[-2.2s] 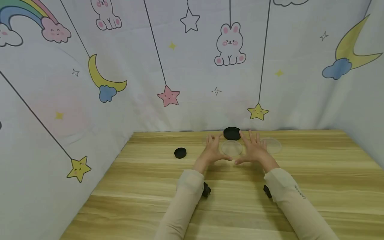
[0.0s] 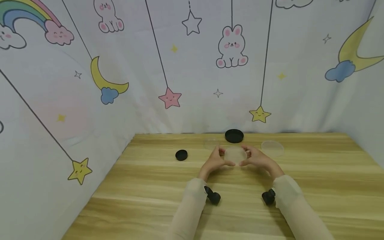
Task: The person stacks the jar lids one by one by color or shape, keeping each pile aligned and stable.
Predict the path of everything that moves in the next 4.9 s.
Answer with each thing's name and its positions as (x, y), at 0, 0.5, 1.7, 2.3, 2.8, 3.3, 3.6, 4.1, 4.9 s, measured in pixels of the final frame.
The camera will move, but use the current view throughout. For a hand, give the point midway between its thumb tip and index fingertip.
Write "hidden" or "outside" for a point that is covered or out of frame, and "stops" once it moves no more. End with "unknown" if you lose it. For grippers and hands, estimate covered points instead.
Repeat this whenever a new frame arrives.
translucent white plastic lid: (235, 155) (242, 158) (222, 163) (216, 171) (212, 174) stops
left hand: (226, 156) (234, 156) (215, 161) (210, 170) (205, 175) (205, 175) (204, 176) (205, 174) (205, 159)
right hand: (235, 154) (240, 157) (223, 161) (218, 170) (213, 174) (214, 175) (213, 176) (213, 174) (222, 157)

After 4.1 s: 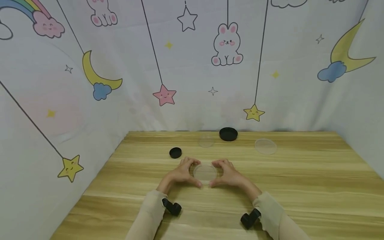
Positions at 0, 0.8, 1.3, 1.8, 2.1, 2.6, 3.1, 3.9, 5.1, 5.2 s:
translucent white plastic lid: (266, 146) (266, 146) (266, 146) (266, 146) (266, 146) (266, 146) (265, 145) (269, 145) (270, 135) (268, 134)
left hand: (199, 172) (199, 157) (232, 143) (258, 146) (259, 145) (256, 146) (257, 149) (260, 146) (258, 134) (257, 133)
right hand: (207, 172) (216, 155) (238, 140) (264, 139) (275, 141) (270, 144) (266, 146) (270, 146) (271, 133) (269, 133)

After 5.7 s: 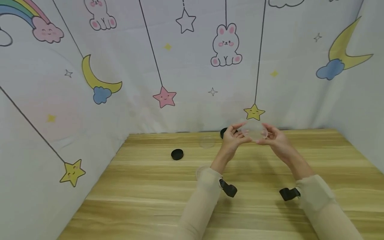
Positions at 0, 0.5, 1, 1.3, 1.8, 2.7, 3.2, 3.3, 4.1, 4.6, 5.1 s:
translucent white plastic lid: (254, 131) (233, 134) (214, 145) (209, 153) (206, 164) (207, 172) stops
left hand: (243, 130) (221, 133) (203, 144) (200, 151) (199, 162) (200, 172) (200, 173) (200, 173) (201, 168) (198, 147) (194, 138)
right hand: (254, 130) (234, 133) (215, 144) (210, 152) (207, 162) (207, 170) (208, 171) (208, 171) (210, 164) (214, 146) (212, 140)

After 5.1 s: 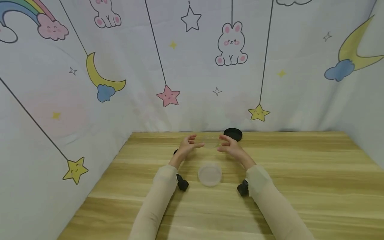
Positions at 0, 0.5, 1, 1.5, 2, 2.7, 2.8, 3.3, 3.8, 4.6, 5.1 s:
small clear lid: (210, 142) (210, 142) (210, 143) (210, 145) (209, 142) (208, 138) (208, 138) (209, 141) (209, 145) (209, 151) (210, 161)
left hand: (197, 138) (199, 140) (201, 142) (202, 144) (201, 141) (199, 137) (199, 137) (199, 141) (200, 142) (200, 149) (203, 160)
right hand: (215, 140) (212, 141) (212, 141) (211, 145) (211, 141) (210, 137) (211, 137) (212, 140) (213, 143) (212, 149) (213, 158)

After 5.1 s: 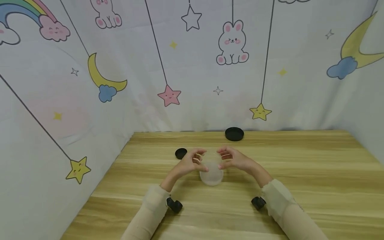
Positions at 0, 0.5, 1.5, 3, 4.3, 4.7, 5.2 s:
small clear lid: (212, 160) (211, 168) (211, 171) stops
left hand: (205, 159) (205, 167) (204, 170) (204, 156) (226, 131) (228, 133) (229, 129)
right hand: (214, 158) (214, 165) (214, 169) (212, 159) (241, 131) stops

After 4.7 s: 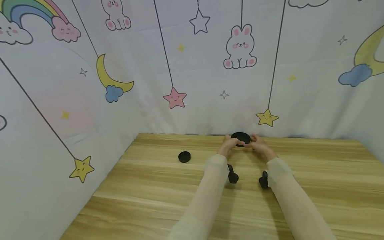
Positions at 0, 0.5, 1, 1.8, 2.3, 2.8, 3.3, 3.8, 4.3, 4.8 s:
large black lid: (241, 139) (243, 138) (246, 130) (253, 138) (256, 159) (261, 171) (261, 174) stops
left hand: (233, 138) (235, 134) (238, 128) (241, 139) (247, 158) (252, 170) (253, 174) (252, 174) (251, 173) (258, 166)
right hand: (245, 138) (245, 136) (248, 130) (255, 137) (257, 156) (261, 168) (262, 171) (265, 170) (269, 169) (269, 166)

